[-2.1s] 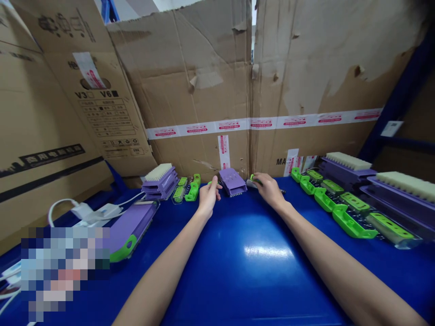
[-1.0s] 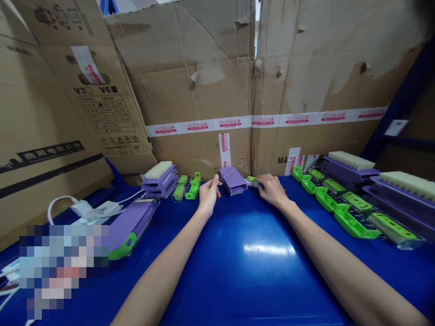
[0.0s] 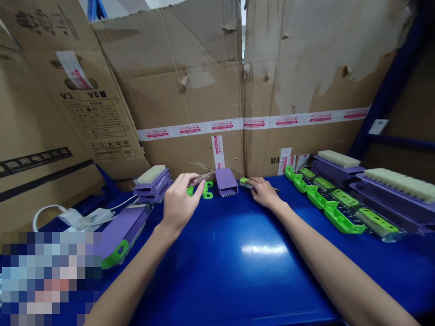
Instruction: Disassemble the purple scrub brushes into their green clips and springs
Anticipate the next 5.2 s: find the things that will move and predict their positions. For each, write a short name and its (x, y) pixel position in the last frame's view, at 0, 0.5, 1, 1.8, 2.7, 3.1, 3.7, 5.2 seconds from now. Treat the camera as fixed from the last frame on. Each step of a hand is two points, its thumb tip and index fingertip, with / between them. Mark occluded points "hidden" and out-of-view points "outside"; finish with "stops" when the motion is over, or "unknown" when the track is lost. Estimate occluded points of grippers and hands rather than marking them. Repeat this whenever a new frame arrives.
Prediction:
metal coil spring: (203, 178) (169, 220) (165, 223) (165, 217) (160, 214) (162, 217) (170, 213) hidden
purple brush with green end: (122, 234) (122, 234) (122, 234) (122, 234) (113, 236) (113, 235) (118, 234) (118, 234)
left hand: (203, 182)/(200, 180) (168, 230)/(163, 234) (167, 225)/(163, 229) (164, 224)/(163, 222) (158, 221)/(155, 221) (161, 227)/(158, 227) (170, 219)/(169, 218) (177, 218)/(170, 213)

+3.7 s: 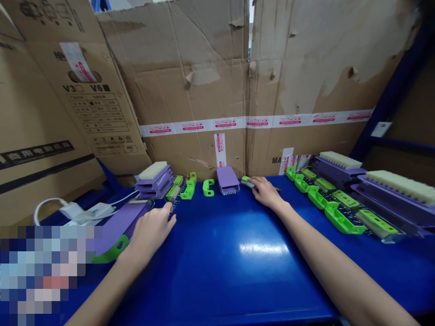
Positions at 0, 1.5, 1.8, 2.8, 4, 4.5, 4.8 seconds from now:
metal coil spring: (172, 209) hidden hidden (181, 213) stops
green and clear soap reservoir: (248, 182) (248, 183) (249, 183) (251, 186) (162, 207) (164, 213) (166, 215)
left hand: (171, 215)/(170, 214) (179, 215)/(172, 209) (190, 205)/(183, 199) (254, 196)/(254, 193) (166, 206)/(156, 197) (164, 212)/(161, 211) (162, 214)/(162, 212)
right hand: (253, 188)/(247, 179) (254, 189)/(247, 180) (251, 188)/(248, 182) (257, 178)/(255, 177) (261, 176)/(259, 177) stops

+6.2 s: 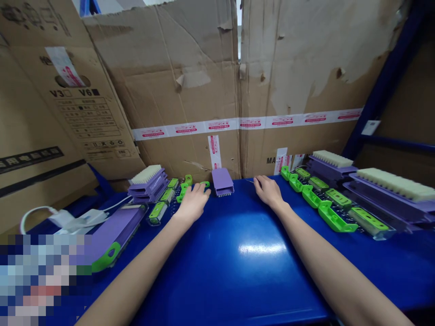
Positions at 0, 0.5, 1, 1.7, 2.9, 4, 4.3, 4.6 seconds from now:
green plastic clip: (204, 187) (198, 201) (178, 210) stops
hollow purple brush shell: (222, 182) (222, 182) (222, 182) (222, 182) (224, 193) (220, 195) stops
purple brush with green end: (113, 236) (113, 236) (113, 236) (113, 236) (113, 236) hidden hidden (219, 276)
clear plastic brush cap: (134, 208) (134, 208) (134, 208) (134, 208) (134, 208) hidden hidden (257, 250)
left hand: (198, 201)/(206, 194) (194, 207)/(201, 207) (176, 216)/(181, 218) (219, 193)/(214, 182) (224, 201)/(214, 192) unknown

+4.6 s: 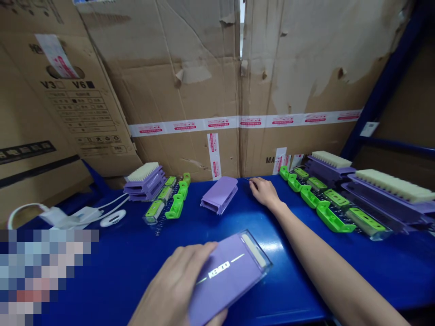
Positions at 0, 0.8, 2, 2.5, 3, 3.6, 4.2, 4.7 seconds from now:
hollow purple brush shell: (219, 195) (219, 195) hidden (115, 232) (120, 221) (117, 228) stops
purple brush with green end: (217, 276) (252, 198) (253, 199) (253, 199) (253, 199) (253, 199) (241, 192) (237, 185)
clear plastic brush cap: (256, 250) (271, 192) (273, 191) (273, 191) (273, 191) (273, 191) (264, 192) (254, 184)
left hand: (211, 298)/(219, 248) (261, 197)/(247, 190) unknown
right hand: (251, 182)/(249, 181) (286, 168)/(277, 173) (281, 171)/(276, 174) (280, 171)/(275, 174) (280, 171)/(275, 174) (280, 171)/(272, 175) (267, 175)/(263, 180) (250, 179)/(250, 173)

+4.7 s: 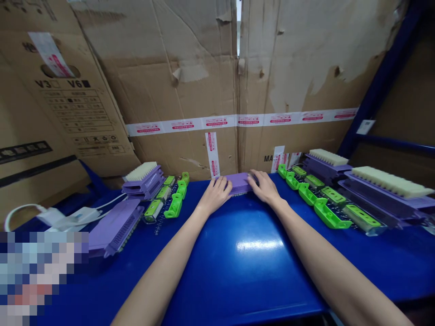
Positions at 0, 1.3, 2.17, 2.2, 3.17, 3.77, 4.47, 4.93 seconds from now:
right hand: (249, 178)/(248, 171) (241, 188)/(241, 171) (241, 187)/(240, 179) (242, 187)/(240, 179) unknown

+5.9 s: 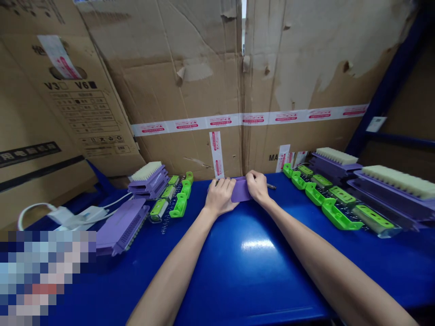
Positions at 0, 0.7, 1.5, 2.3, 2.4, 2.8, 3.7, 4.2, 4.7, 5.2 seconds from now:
purple brush with green end: (235, 189) (233, 190) (223, 184) (225, 185) (225, 185) (225, 186) (217, 183) stops
small dark-handled screwdriver: (270, 186) hidden hidden (263, 183) (263, 183) (267, 176) (258, 176) (257, 177) (256, 179) (254, 182)
left hand: (238, 197)/(234, 181) (239, 198)/(234, 179) (230, 190)/(223, 173) (234, 194)/(227, 172) (234, 194)/(227, 172) (238, 196)/(228, 173) (231, 187)/(222, 176) (236, 186)/(230, 172) (236, 180)/(234, 175) (237, 181)/(235, 177)
right hand: (251, 175)/(249, 182) (254, 170)/(254, 175) (252, 177)/(258, 174) (266, 182)/(266, 181) (265, 183)/(264, 182) (270, 175)/(267, 174) (257, 174)/(254, 175) (257, 176)/(255, 177) (256, 176)/(253, 179) (255, 178)/(255, 184)

